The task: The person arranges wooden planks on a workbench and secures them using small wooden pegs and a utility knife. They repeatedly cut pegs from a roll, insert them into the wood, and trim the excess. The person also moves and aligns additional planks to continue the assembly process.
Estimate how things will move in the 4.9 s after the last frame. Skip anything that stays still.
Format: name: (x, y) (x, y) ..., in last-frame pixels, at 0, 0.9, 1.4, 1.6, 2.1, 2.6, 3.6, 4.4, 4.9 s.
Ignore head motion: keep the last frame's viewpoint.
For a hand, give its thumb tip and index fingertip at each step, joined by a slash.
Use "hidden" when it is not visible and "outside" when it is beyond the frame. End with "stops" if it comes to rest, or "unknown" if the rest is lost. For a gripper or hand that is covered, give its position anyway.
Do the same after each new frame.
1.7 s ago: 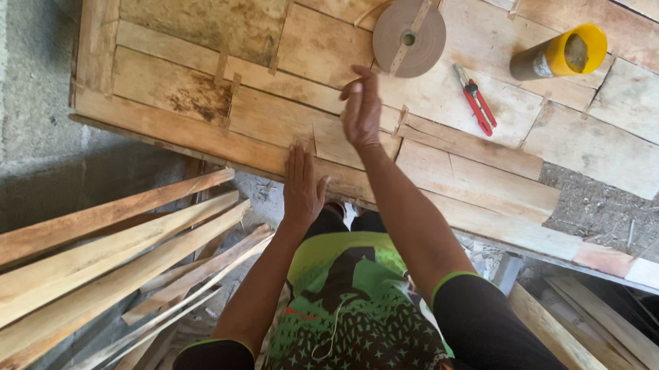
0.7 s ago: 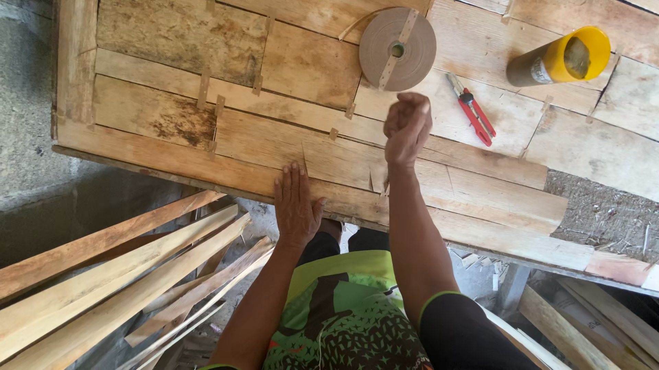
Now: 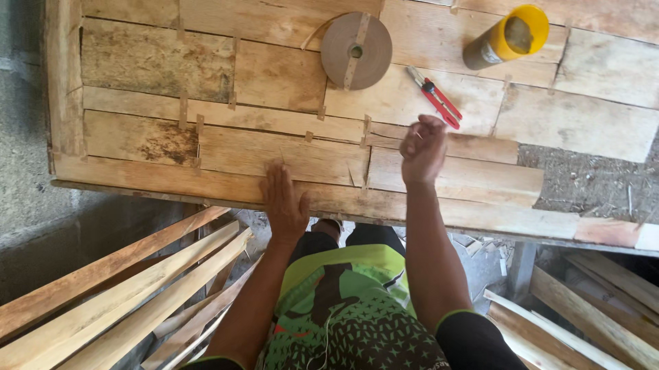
left hand: (309, 192)/(283, 166) (340, 168)/(325, 136) (338, 164)/(320, 131) (338, 165)/(319, 130) (344, 168)/(321, 131) (440, 189)/(437, 150) (470, 180)/(465, 144) (471, 185)/(463, 149) (468, 190)/(468, 152)
right hand: (444, 127)/(423, 121) (446, 187)/(446, 180) (461, 194)/(469, 187) (500, 222)/(519, 229) (496, 221)/(488, 221) (501, 170)/(532, 148) (513, 183)/(546, 165) (552, 214)/(550, 213) (535, 219)/(546, 224)

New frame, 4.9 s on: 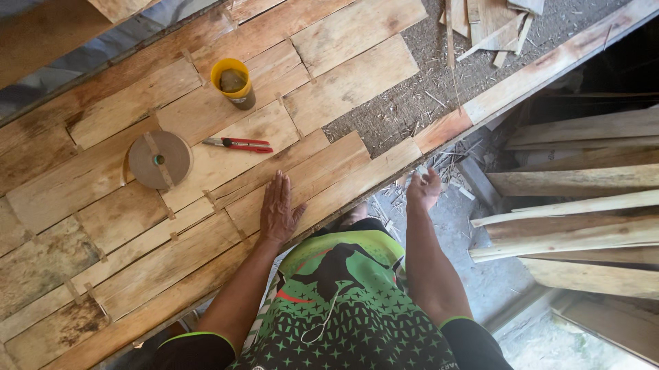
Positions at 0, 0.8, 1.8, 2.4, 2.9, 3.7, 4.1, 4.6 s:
thin wood splinter: (436, 100) (452, 93) (407, 128) (359, 127) (391, 102) (556, 178) hidden hidden
left hand: (306, 204)/(284, 176) (318, 177)/(278, 165) (300, 168)/(259, 170) (396, 180)/(388, 148) (397, 170)/(383, 143) (444, 137)/(424, 110) (483, 125)/(451, 107) (501, 122)/(464, 102)
right hand: (415, 173)/(429, 170) (443, 112)/(444, 113) (414, 135)/(409, 133) (371, 129)/(362, 130) (388, 117)/(383, 121) (592, 157)/(618, 180) (526, 96)/(527, 66) (509, 70)/(499, 62)

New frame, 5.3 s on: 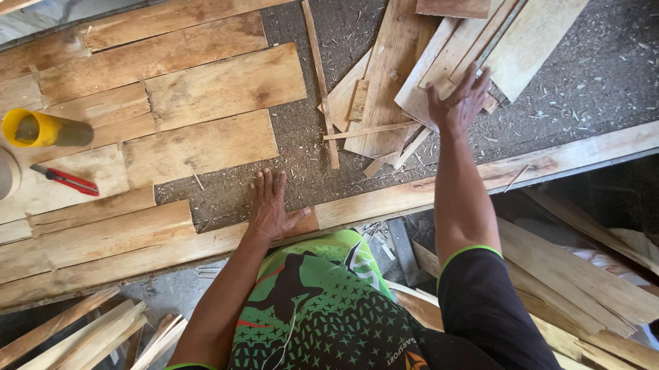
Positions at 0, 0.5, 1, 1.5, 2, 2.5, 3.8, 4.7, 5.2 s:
wide pale veneer sheet: (458, 53) (465, 51) (509, 54) (520, 52) (430, 76) (356, 100) (356, 69) (422, 81) (422, 81)
long tan veneer plank: hidden hidden hidden hidden hidden hidden (489, 34) (327, 109) (282, 186)
left hand: (309, 211)/(281, 171) (310, 212)/(281, 171) (310, 212)/(281, 170) (310, 211)/(280, 170) (306, 173)/(292, 147) (270, 158)/(275, 152) (296, 145)/(288, 138) (314, 189)/(319, 180) (216, 230)/(227, 215)
right hand: (426, 87)/(476, 58) (422, 78)/(449, 38) (524, 74)/(570, 48) (488, 97)/(497, 86) (380, 129)/(385, 122) (318, 157)/(325, 147) (485, 89)/(465, 79) (311, 221)/(328, 192) (333, 176)/(345, 161)

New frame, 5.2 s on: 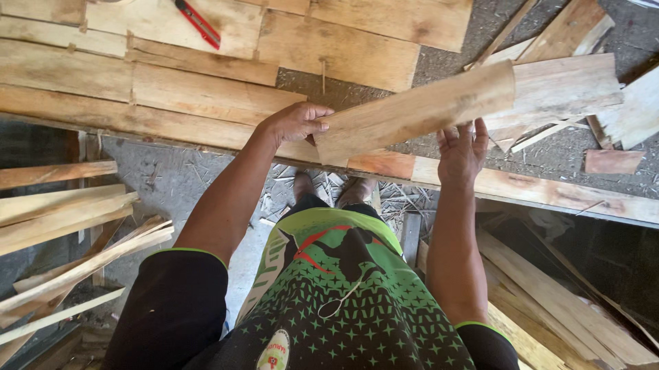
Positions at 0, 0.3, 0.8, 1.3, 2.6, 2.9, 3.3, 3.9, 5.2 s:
long tan veneer plank: (414, 113) (408, 125) (394, 127) (390, 127) (380, 121) stops
left hand: (329, 129)/(340, 121) (305, 113)/(305, 102) (299, 146)/(293, 121) (299, 148)/(303, 125) (300, 146)/(304, 125) (299, 146)/(303, 125) (291, 148)/(300, 128) (289, 138)/(299, 124) (285, 144)/(295, 130)
right hand: (468, 123)/(479, 116) (449, 144)/(450, 143) (429, 150)/(429, 147) (424, 150)/(424, 149) (454, 146)/(457, 140) (456, 145)/(457, 140) (455, 146)/(459, 142) (455, 145)/(459, 140) (452, 147)/(455, 144)

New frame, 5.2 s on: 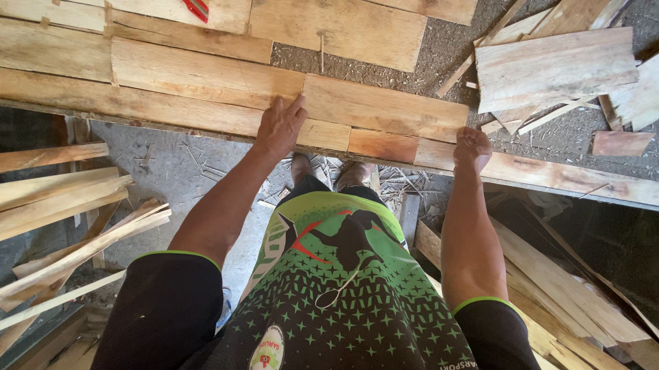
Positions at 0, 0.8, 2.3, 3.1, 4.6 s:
long thin wood strip: (481, 47) (481, 47) (481, 47) outside hidden
left hand: (287, 126)/(299, 111) (303, 117)/(315, 96) (289, 115)/(308, 95) (292, 120)/(310, 101) (144, 2)/outside
right hand: (459, 133)/(463, 131) (458, 132)/(465, 127) (491, 30)/(500, 31) (475, 44)/(487, 40) (448, 102)/(458, 97)

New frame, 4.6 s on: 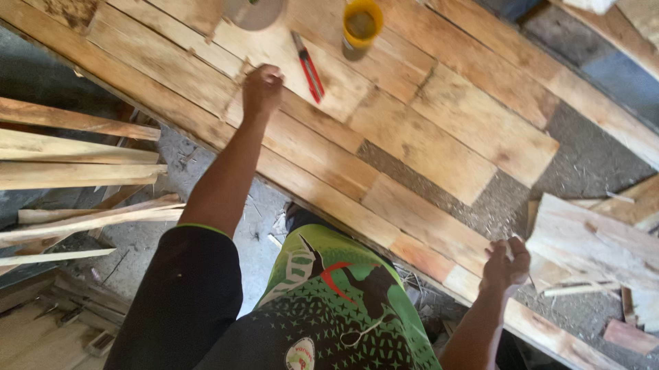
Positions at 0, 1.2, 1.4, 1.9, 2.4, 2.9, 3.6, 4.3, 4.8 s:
red utility knife: (308, 68) (308, 68) (308, 76) (329, 81) (313, 82) (306, 79) (306, 81) (303, 87) (321, 89)
loose end of brown paper tape roll: hidden outside outside (272, 22) (276, 31) (268, 37) (271, 37) (265, 32) (267, 8)
left hand: (282, 77)/(278, 73) (256, 12)/(260, 7) (266, 28)/(274, 23) (276, 54)/(289, 58) (287, 71)/(296, 62) (286, 75)/(296, 60) (283, 81)/(296, 62) (287, 77)/(297, 52) (284, 63)/(288, 56)
right hand: (501, 243)/(510, 241) (314, 116)/(323, 94) (315, 106)/(325, 85) (330, 110)/(339, 107) (335, 110)/(334, 103) (329, 107)/(328, 99) (332, 111)/(330, 100) (320, 116)/(326, 106) (333, 114)/(331, 111)

